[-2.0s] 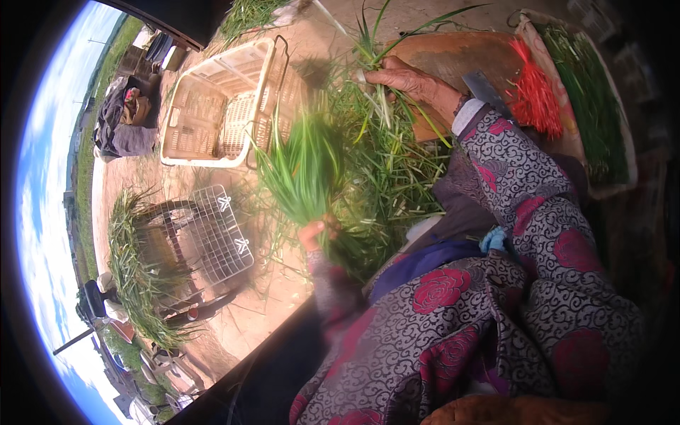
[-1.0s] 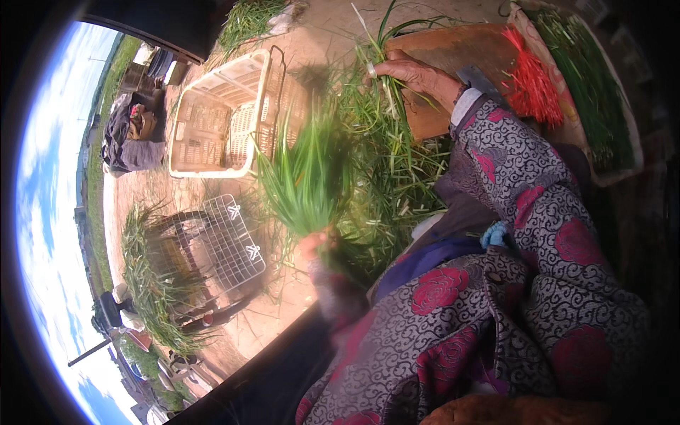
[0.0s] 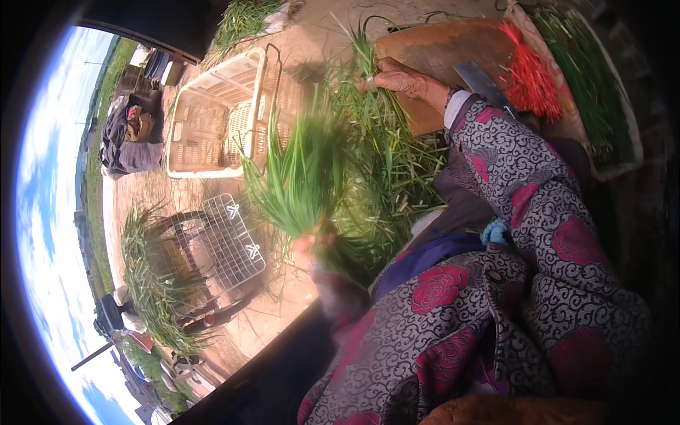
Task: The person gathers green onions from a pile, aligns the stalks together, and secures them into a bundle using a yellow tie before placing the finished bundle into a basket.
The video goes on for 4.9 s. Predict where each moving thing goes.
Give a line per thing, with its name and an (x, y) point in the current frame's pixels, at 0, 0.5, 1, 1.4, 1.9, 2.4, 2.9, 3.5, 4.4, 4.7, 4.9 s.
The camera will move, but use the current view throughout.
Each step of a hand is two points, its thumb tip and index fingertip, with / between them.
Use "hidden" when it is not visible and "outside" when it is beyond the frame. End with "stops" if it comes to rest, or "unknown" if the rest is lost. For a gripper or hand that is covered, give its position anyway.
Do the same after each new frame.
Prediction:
large bunch of green onions: (305, 199) (314, 187) (314, 191) (310, 192) (316, 190) (311, 191) (273, 193) (283, 180) (284, 180) (270, 187) (282, 180)
handful of wilted onion leaves: (372, 74) (362, 95) (410, 45) (359, 109) (361, 100) (394, 57) (350, 109) (349, 131) (367, 110) hidden hidden
left hand: (307, 235)/(318, 244) (313, 213)/(323, 210) (317, 220)/(322, 209) (309, 220)/(317, 204) (322, 216)/(326, 204) (313, 216)/(316, 199) (271, 228)/(274, 196) (279, 216)/(284, 185) (274, 216)/(282, 205) (263, 239)/(264, 228) (277, 238)/(281, 208)
right hand: (362, 86)/(361, 86) (351, 101)/(345, 109) (397, 42)/(393, 43) (343, 121)/(349, 121) (363, 123)/(374, 119) (392, 70)/(396, 68) (346, 126)/(348, 116) (357, 143)/(339, 137) (368, 123)/(377, 126) (345, 134)/(345, 141) (341, 142)/(345, 146)

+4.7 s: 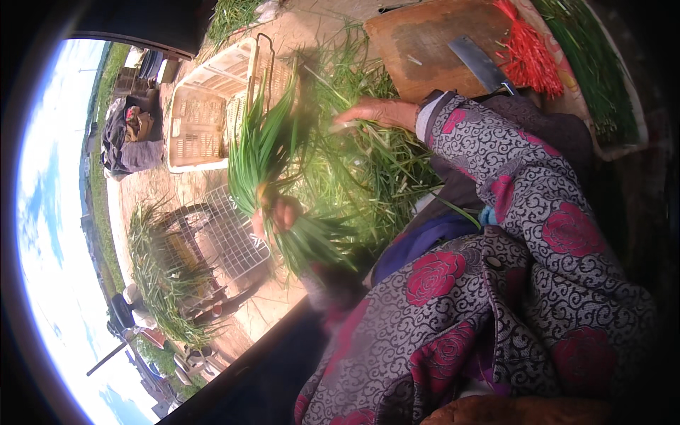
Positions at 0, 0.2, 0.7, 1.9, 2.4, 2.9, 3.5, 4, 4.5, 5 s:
large bunch of green onions: (263, 178) (274, 170) (288, 161) (345, 166) (345, 173) (325, 169) (334, 171) (332, 175) (322, 177) (331, 170)
single green onion stalk: hidden hidden hidden hidden hidden hidden (331, 151) (346, 154) (326, 156) (326, 135)
left hand: (260, 229)/(260, 219) (273, 227)/(274, 198) (281, 192)/(289, 180) (351, 167)/(358, 159) (353, 180)/(357, 173) (340, 178)/(337, 168) (345, 183)/(345, 172) (345, 188)/(344, 173) (336, 192)/(336, 183) (339, 181)/(340, 169)
right hand: (335, 120)/(337, 127) (333, 128)/(338, 132) (355, 113)/(367, 111) (360, 122)/(363, 120) (369, 109)/(374, 104) (381, 114)/(382, 101) (343, 134)/(347, 137) (365, 135)/(368, 132) (375, 132)/(373, 127) (343, 93)/(339, 93)

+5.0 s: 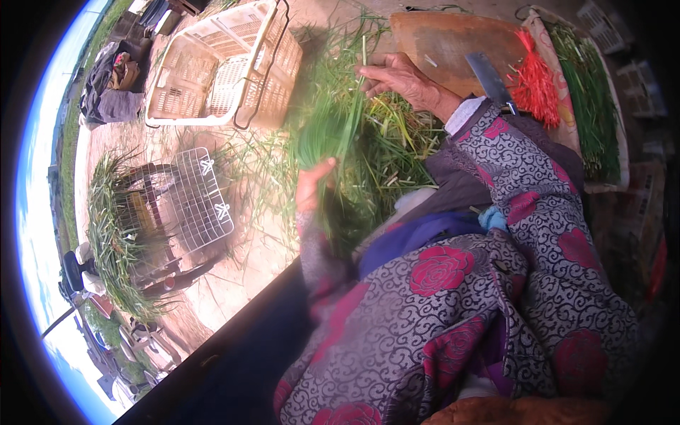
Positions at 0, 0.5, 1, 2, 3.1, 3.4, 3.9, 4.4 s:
large bunch of green onions: (326, 147) (309, 132) (350, 112) (311, 126) (314, 146) (322, 149) stops
single green onion stalk: (358, 96) (472, 57) stops
left hand: (333, 159)/(335, 147) (329, 159)/(328, 139) (369, 159)/(355, 141) (331, 141)/(334, 132) (338, 173)/(338, 167) (342, 176)/(341, 176) stops
right hand: (362, 68)/(356, 69) (386, 101)/(392, 97) (340, 128)/(337, 131) (336, 93)/(341, 89) (328, 79)/(331, 64) (337, 65)/(349, 68) (343, 104)/(335, 89) (367, 47)/(370, 40)

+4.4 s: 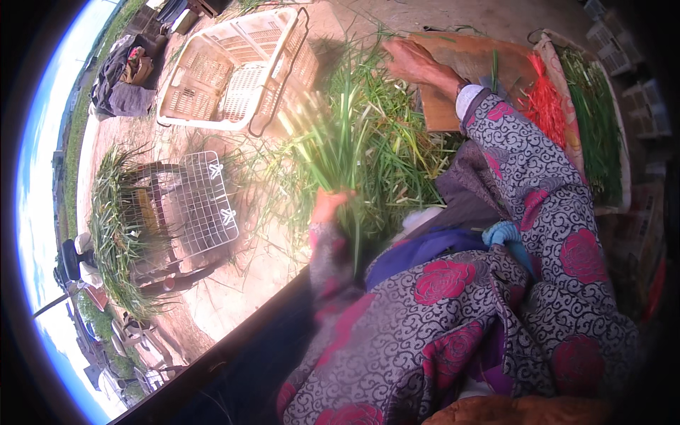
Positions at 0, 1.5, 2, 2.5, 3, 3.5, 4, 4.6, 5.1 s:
large bunch of green onions: (333, 163) (319, 169) (318, 167) (321, 162) (341, 153) (342, 153) (338, 158) (335, 161) (330, 164)
left hand: (351, 193)/(346, 189) (332, 195)/(335, 180) (334, 190)/(334, 173) (332, 179)/(337, 165) (354, 171)/(356, 160) (347, 175)/(363, 160) (355, 181)/(357, 177) (349, 180)/(352, 183) (345, 187)/(344, 183)
right hand: (383, 66)/(386, 60) (348, 103)/(355, 106) (356, 85)/(365, 92) (346, 148)/(341, 145) (350, 116)/(359, 112) (356, 146)/(345, 128) (385, 52)/(379, 53) (399, 18)/(392, 21) (378, 93)/(379, 96)

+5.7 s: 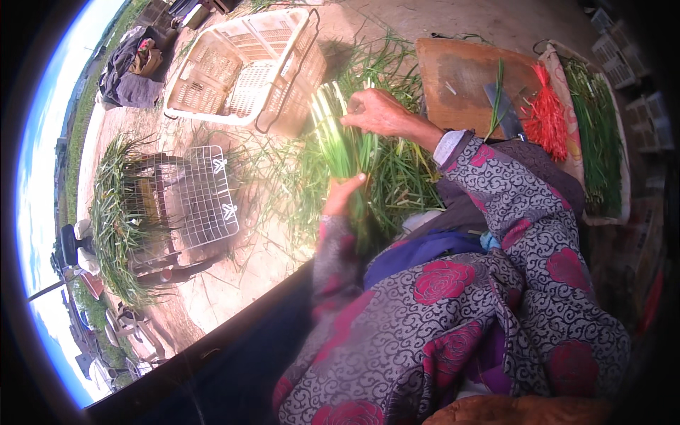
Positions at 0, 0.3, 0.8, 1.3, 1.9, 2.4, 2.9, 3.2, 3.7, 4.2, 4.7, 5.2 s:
large bunch of green onions: (345, 157) (338, 159) (345, 157) (342, 162) (339, 154) (336, 161) (329, 164) (335, 158) (351, 156) (342, 155) (339, 160) (341, 164)
left hand: (358, 172)/(362, 174) (350, 174)/(356, 176) (359, 170)/(359, 167) (356, 178)/(354, 171) (345, 171)/(351, 172) (348, 178)/(350, 176) (335, 182)/(338, 180) (348, 168)/(347, 162) (350, 163)/(364, 152) (355, 170)/(355, 153) (334, 172)/(348, 154) (334, 181)/(346, 159)
right hand: (348, 117)/(356, 114) (369, 98)/(364, 106) (355, 137)/(356, 131) (390, 58)/(381, 65) (354, 121)/(353, 100) (362, 130)/(364, 128) (408, 87)/(400, 85) (351, 132)/(364, 123) (366, 142)/(355, 132) (361, 129)/(364, 127) stops

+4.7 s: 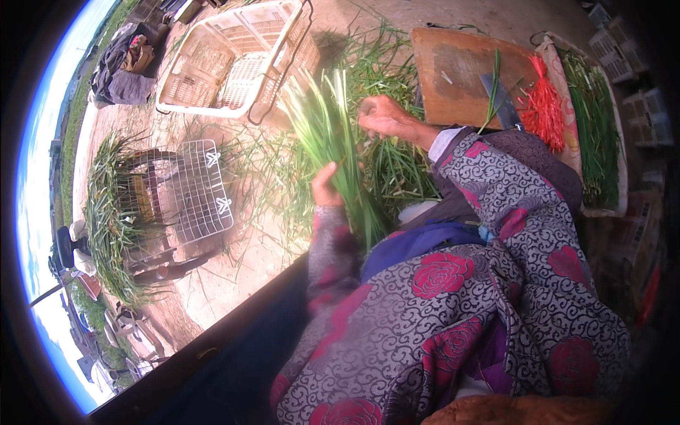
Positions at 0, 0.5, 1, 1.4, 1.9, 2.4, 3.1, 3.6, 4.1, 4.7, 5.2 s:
large bunch of green onions: (334, 151) (335, 154) (330, 157) (339, 161) (334, 165) (347, 147) (343, 150) (362, 149) (336, 153) (349, 149) (326, 136)
left hand: (329, 163)/(343, 144) (328, 172)/(341, 150) (322, 169)/(333, 155) (323, 164)/(337, 148) (322, 163)/(330, 148) (354, 159)/(352, 148) (361, 157)/(357, 145) (372, 161)/(368, 153) (328, 169)/(340, 159) (365, 164)/(359, 150) (349, 153)/(340, 141)
right hand: (360, 122)/(363, 121) (358, 121)/(359, 121) (393, 109)/(395, 100) (345, 136)/(342, 127) (383, 192)/(374, 193) (332, 115)/(336, 105) (348, 150)/(350, 152) (347, 70)/(338, 76) (370, 110)/(376, 101) (374, 117)/(365, 110) (367, 130)/(364, 123)

